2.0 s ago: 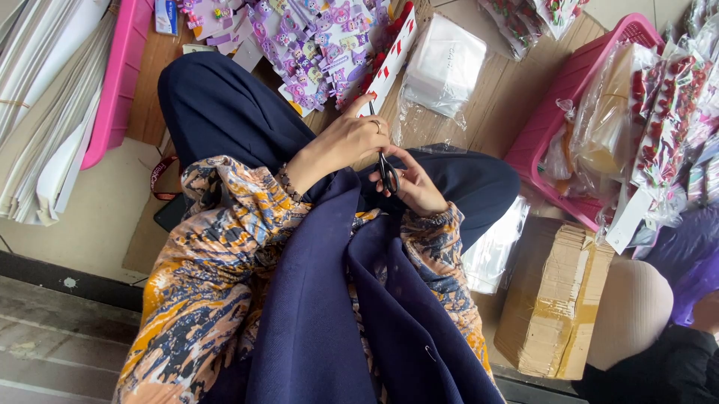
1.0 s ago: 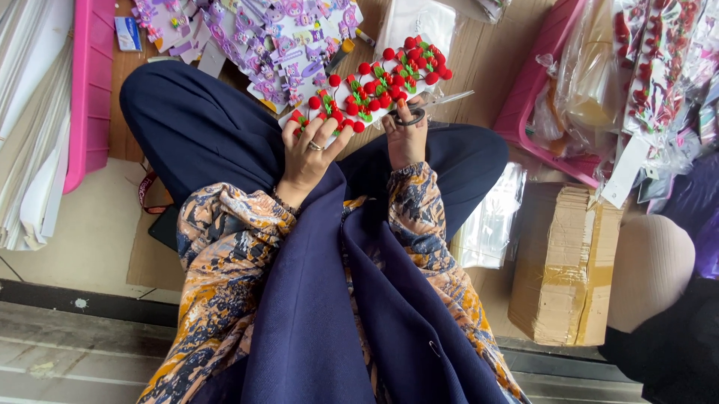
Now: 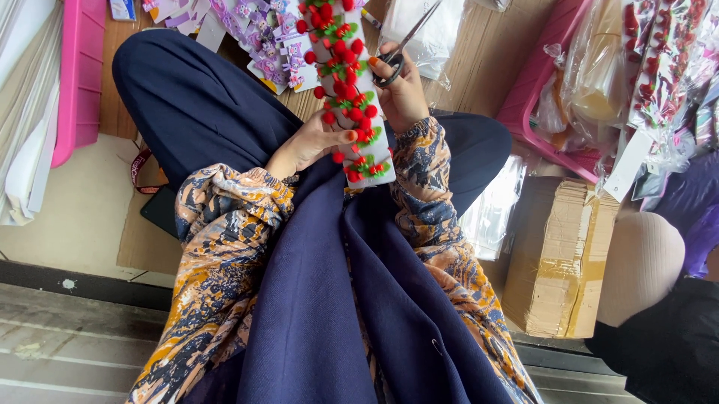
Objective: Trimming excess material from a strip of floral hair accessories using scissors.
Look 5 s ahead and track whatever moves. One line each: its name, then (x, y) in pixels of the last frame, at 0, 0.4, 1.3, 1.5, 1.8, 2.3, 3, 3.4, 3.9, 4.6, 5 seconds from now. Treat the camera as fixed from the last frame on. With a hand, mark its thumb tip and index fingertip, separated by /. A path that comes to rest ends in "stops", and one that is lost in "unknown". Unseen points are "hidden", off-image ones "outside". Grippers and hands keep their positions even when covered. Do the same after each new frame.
black-handled scissors: (402, 47) (416, 86) (360, 113) (367, 103) (372, 101) (413, 103) (429, 86) (425, 89) (430, 89) (438, 91) (457, 96)
long card strip of red cherry hair clips: (346, 84) (272, 54) (267, 55) (271, 57) (287, 67) (295, 66) (324, 87) (329, 85) (360, 117) (372, 112) (376, 101)
left hand: (355, 135)/(361, 107) (328, 95)/(303, 65) (313, 83)/(309, 65) (317, 82)/(323, 70) (326, 92)/(325, 82) (331, 89)/(327, 80) (347, 96)/(351, 92) (358, 89)/(363, 102) (361, 122)/(331, 95) (379, 106)/(376, 100) (375, 96)/(358, 62)
right hand: (373, 61)/(381, 53) (394, 85)/(399, 87) (352, 110)/(355, 104) (359, 111)/(360, 90) (364, 124)/(361, 99) (391, 96)/(393, 96) (409, 82)/(406, 85) (383, 105)/(402, 96) (373, 128)/(403, 95) (399, 109)/(417, 98) (403, 112)/(435, 93)

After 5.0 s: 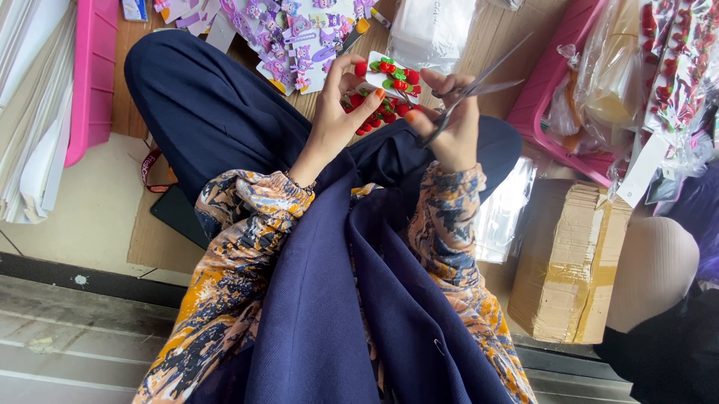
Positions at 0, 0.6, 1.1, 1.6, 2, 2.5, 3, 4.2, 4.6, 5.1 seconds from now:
black-handled scissors: (465, 94) (437, 86) (447, 55) (435, 95) (418, 115) (461, 80) (423, 97) (415, 123) (458, 94) (429, 90)
long card strip of red cherry hair clips: (382, 99) (387, 93) (376, 96) (368, 46) (373, 59) (418, 50) (388, 69) (390, 94) (387, 95) (388, 104)
left hand: (381, 93)/(364, 59) (379, 85)/(384, 52) (376, 84)/(388, 65) (318, 23)/outside (316, 52)/(325, 32) (356, 92)/(336, 71) (348, 92)/(364, 74) (359, 102)/(367, 75) (390, 127)/(384, 96) (375, 109)/(385, 99)
right hand: (410, 110)/(442, 90) (400, 92)/(430, 76) (423, 63)/(434, 51) (409, 108)/(413, 94) (391, 120)/(395, 122) (426, 73)/(444, 78) (399, 91)/(412, 89) (399, 117)/(403, 110) (413, 106)/(437, 100) (376, 116)/(406, 94)

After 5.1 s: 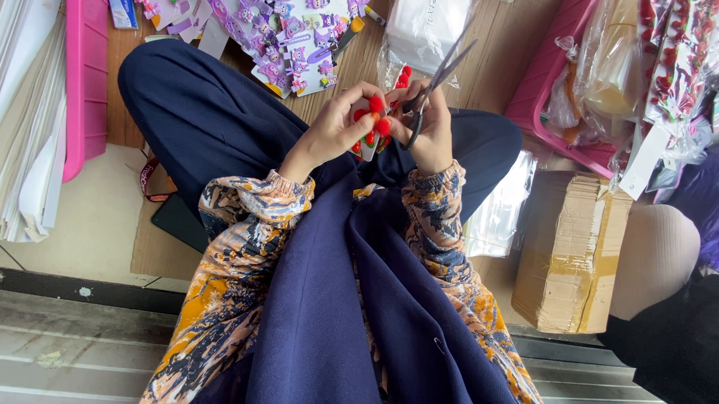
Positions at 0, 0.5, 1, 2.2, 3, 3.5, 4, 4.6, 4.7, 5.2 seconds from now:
black-handled scissors: (428, 92) (423, 99) (408, 102) (354, 99) (343, 109) (332, 103) (320, 100) (323, 99) (326, 96) (333, 86)
long card strip of red cherry hair clips: (386, 108) (391, 108) (386, 117) (383, 101) (388, 96) (386, 95) (386, 93) (386, 92) (387, 90) (395, 89)
left hand: (373, 113)/(383, 103) (388, 140)/(389, 116) (374, 123)/(379, 113) (338, 119)/(337, 110) (334, 113)/(329, 99) (327, 114)/(323, 103) (322, 112)/(315, 103) (328, 111)/(320, 111) (329, 118)/(322, 112) (336, 114)/(333, 97)
right hand: (375, 121)/(404, 97) (385, 124)/(404, 105) (376, 127)/(392, 109) (336, 127)/(347, 106) (336, 118)/(346, 103) (332, 118)/(338, 96) (324, 125)/(325, 94) (327, 126)/(329, 94) (332, 124)/(332, 90) (347, 110)/(340, 84)

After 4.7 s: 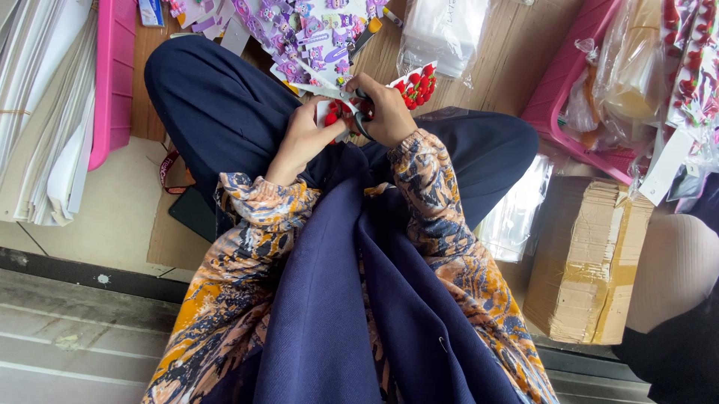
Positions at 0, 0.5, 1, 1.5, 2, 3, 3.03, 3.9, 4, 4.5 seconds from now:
black-handled scissors: (343, 97) (350, 87) (407, 131) (393, 131) (397, 132) (404, 134) (404, 134) (413, 130) (418, 129) (420, 126)
small card piece with cherry hair clips: hidden (336, 109) (344, 102) (349, 101) (359, 103) (348, 125) (348, 125) (346, 110) (349, 109) (356, 102)
left hand: (344, 119)/(338, 113) (351, 114)/(349, 99) (359, 93)/(353, 81) (369, 106)/(358, 93) (373, 97)/(369, 98) (353, 112)/(355, 118) (354, 111)/(355, 116) (367, 120)/(358, 106) (368, 118)/(360, 105) (368, 117)/(359, 99)
right hand: (347, 125)/(348, 91) (362, 111)/(357, 85) (383, 118)/(391, 125) (365, 115)/(370, 104) (375, 116)/(373, 106) (371, 119)/(388, 115) (371, 119)/(388, 116) (370, 124)/(397, 128) (370, 124)/(398, 128) (376, 120)/(401, 126)

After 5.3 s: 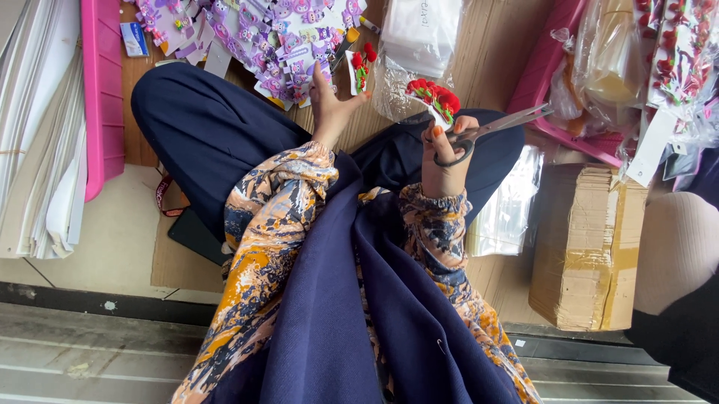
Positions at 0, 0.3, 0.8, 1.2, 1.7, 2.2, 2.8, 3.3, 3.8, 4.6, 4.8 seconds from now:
black-handled scissors: (477, 132) (448, 145) (436, 114) (433, 103) (402, 114) (424, 108) (424, 101) (434, 101) (443, 103) stops
long card strip of red cherry hair clips: (434, 103) (410, 101) (312, 56) (326, 73) (342, 89) (307, 84) (334, 87) (326, 85) (340, 102) stops
left hand: (364, 93)/(320, 61) (340, 72)/(380, 107) (333, 99)/(330, 71) (344, 100)/(339, 78) (355, 102)/(362, 96) (358, 95)/(337, 70) (353, 94)/(356, 88) (363, 108)/(350, 84) (387, 122)/(371, 96) (365, 113)/(362, 104) (367, 117)/(359, 105)
right hand: (435, 130)/(456, 132) (389, 154)/(420, 149) (400, 118)/(417, 110) (409, 96)/(415, 90) (388, 85)/(372, 93) (382, 99)/(410, 96) (388, 96)/(403, 92) (391, 95)/(415, 89) (417, 96)/(424, 95) (405, 105)/(422, 89) (396, 113)/(424, 94)

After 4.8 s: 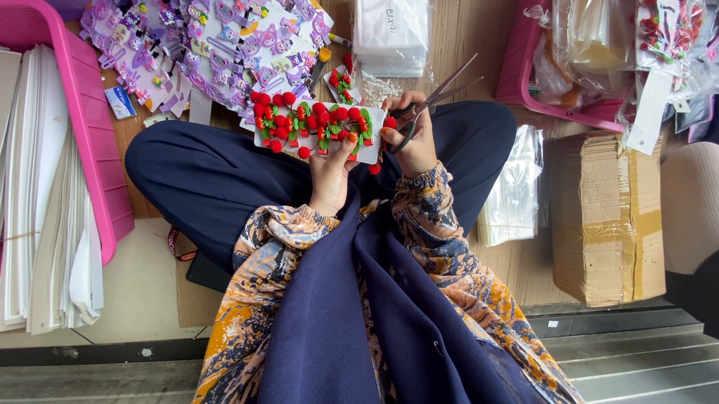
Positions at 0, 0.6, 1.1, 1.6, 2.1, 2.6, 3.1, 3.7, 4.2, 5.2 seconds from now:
black-handled scissors: (422, 108) (427, 113) (401, 131) (394, 139) (384, 146) (370, 144) (372, 143) (374, 140) (368, 140) (391, 131)
long card strip of red cherry hair clips: (319, 128) (369, 155) (340, 161) (338, 164) (331, 161) (313, 157) (304, 147) (305, 149) (308, 155) (330, 151)
left hand: (352, 136)/(342, 125) (348, 150)/(307, 120) (372, 158)/(367, 148) (365, 174)/(363, 160) (361, 174)/(357, 166) (357, 178)/(351, 172) (357, 175)/(356, 174) (359, 170)/(359, 163) (360, 176)/(354, 167) (356, 155)/(348, 155)
right hand: (378, 129)/(403, 104) (382, 149)/(406, 126) (370, 155)/(385, 142) (363, 164)/(381, 154) (360, 168)/(375, 155) (353, 168)/(363, 153) (357, 163)/(367, 148) (357, 157)/(369, 143) (349, 161)/(364, 141) (363, 172)/(384, 138)

